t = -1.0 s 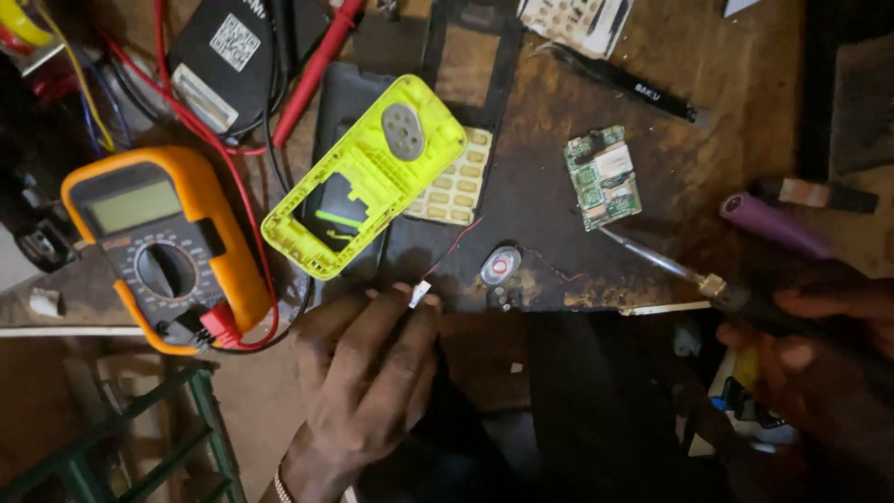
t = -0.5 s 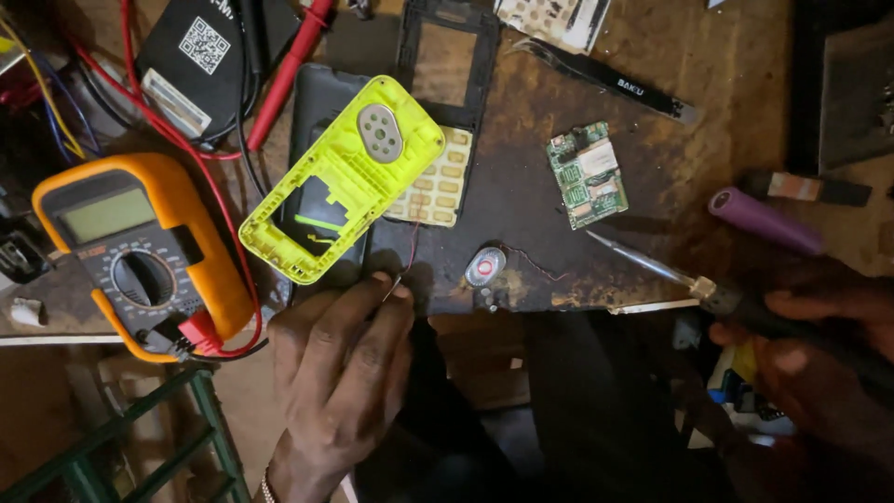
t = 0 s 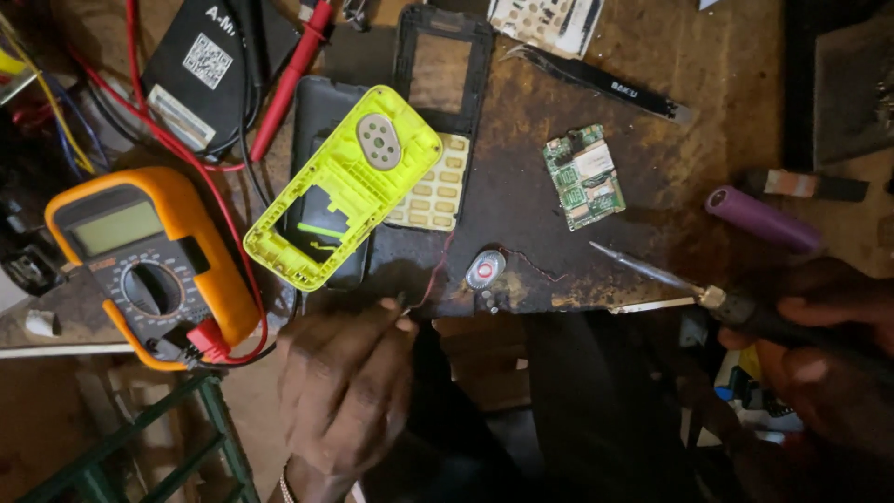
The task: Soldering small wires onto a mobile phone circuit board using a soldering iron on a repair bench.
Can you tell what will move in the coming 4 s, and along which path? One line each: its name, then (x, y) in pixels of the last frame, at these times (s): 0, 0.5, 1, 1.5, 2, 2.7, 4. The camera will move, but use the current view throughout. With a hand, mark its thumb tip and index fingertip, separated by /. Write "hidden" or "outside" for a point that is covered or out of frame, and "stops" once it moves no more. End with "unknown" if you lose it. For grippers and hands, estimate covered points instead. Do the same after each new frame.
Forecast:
soldering iron with black handle: (747, 313) (742, 320) (738, 321) (741, 317) (734, 314) (746, 300) (756, 291)
small oval speaker with wires: (485, 268) (485, 268) (494, 261) (494, 261) (508, 312) (492, 322) (498, 318)
small silver vibration motor with wires: (404, 306) (386, 281) stops
left hand: (410, 331)/(407, 326) (496, 338)/(488, 317) (516, 285)/(488, 250) (509, 286)/(481, 252) (516, 331)/(495, 296) (502, 339)/(487, 305) (499, 348)/(492, 321)
right hand: (792, 348)/(782, 359) (803, 359)/(788, 312) (792, 350)/(772, 301) (801, 361)/(779, 297) (783, 315)/(739, 324) (818, 341)/(775, 283) (834, 344)/(793, 277)

